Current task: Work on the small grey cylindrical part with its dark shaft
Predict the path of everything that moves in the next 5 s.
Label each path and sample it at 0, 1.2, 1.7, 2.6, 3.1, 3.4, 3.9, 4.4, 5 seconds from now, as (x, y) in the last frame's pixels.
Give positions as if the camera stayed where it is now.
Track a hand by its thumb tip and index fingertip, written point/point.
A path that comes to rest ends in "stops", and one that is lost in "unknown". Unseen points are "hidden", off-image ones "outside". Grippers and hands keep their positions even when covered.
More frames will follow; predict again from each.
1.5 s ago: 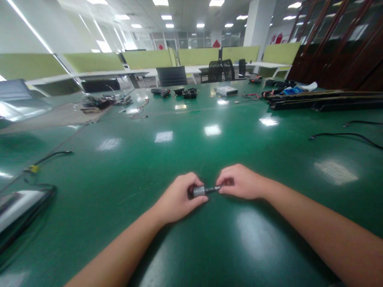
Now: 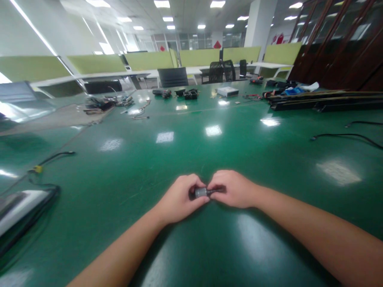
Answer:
small dark metal ring: hidden (223, 188) (211, 188) hidden hidden hidden (213, 192) (216, 191) (226, 189)
right hand: (212, 197)/(209, 195) (227, 191)/(223, 187) (213, 192)/(212, 191) (214, 194)/(208, 192) (213, 196)/(209, 193) (213, 195)/(209, 193) (217, 195)/(213, 193) (219, 196)/(219, 194) (229, 193)/(227, 191)

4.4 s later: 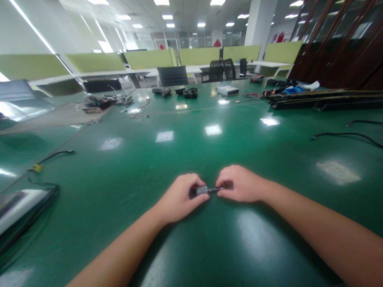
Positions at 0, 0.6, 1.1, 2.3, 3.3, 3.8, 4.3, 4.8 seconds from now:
small dark metal ring: (217, 190) (227, 187) (223, 188) hidden (214, 191) (220, 190) (225, 188) hidden
right hand: (219, 195)/(219, 192) (230, 191)/(228, 189) (225, 194)/(224, 191) (215, 195)/(211, 192) (219, 193)/(214, 193) (224, 193)/(222, 192) (230, 190)/(226, 189) (214, 195)/(213, 193)

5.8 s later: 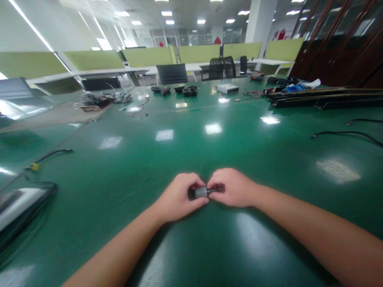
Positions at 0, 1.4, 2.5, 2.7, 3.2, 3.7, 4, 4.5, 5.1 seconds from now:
small dark metal ring: hidden (214, 192) (219, 192) (218, 192) (215, 192) (213, 192) (211, 191) (217, 191) (224, 189)
right hand: (211, 196)/(208, 193) (217, 197)/(217, 194) (222, 197)/(220, 194) (211, 195)/(210, 193) (213, 196)/(209, 191) (214, 195)/(210, 194) (215, 196)/(212, 194) (220, 195)/(219, 194) (227, 193)/(224, 191)

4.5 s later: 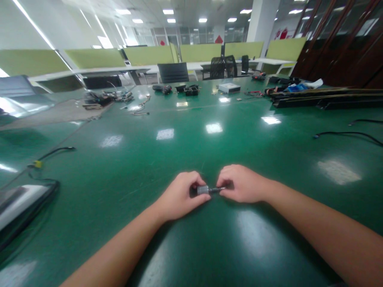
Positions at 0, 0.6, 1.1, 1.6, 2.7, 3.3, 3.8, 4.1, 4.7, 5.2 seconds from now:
small dark metal ring: (218, 189) (226, 187) hidden hidden (214, 189) (222, 188) (227, 186) (221, 188) hidden hidden
right hand: (222, 193)/(221, 192) (229, 192)/(226, 189) (214, 193)/(212, 189) (215, 191)/(211, 190) (218, 193)/(214, 192) (226, 191)/(223, 189) (231, 189)/(227, 187) (222, 193)/(220, 190) (213, 194)/(210, 191) (212, 192)/(209, 192)

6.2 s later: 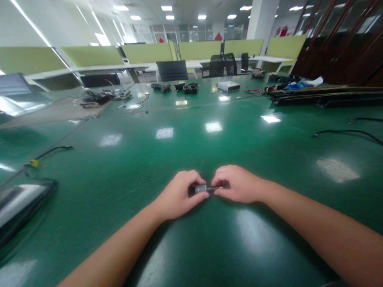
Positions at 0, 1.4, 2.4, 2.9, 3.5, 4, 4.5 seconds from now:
small dark metal ring: (212, 189) (220, 188) (215, 189) (212, 189) (214, 190) (217, 189) (226, 188)
left hand: (207, 194)/(204, 188) (206, 196)/(202, 189) (207, 197)/(204, 189) (208, 197)/(203, 190) (207, 198)/(202, 190) (207, 199)/(202, 190) (204, 202)/(200, 192)
right hand: (216, 193)/(214, 192) (221, 193)/(219, 190) (214, 193)/(210, 190) (217, 193)/(212, 191) (218, 195)/(215, 192) (222, 194)/(220, 192) (231, 192)/(229, 191)

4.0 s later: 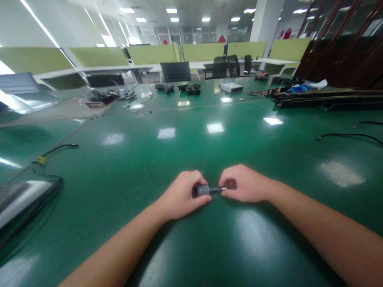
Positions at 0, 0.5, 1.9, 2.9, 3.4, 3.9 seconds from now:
small dark metal ring: (220, 189) (229, 189) hidden (216, 190) (226, 188) (225, 188)
right hand: (224, 194)/(222, 192) (234, 193)/(231, 191) (216, 193)/(212, 191) (220, 193)/(216, 192) (229, 191)/(227, 190) (229, 192)/(225, 190)

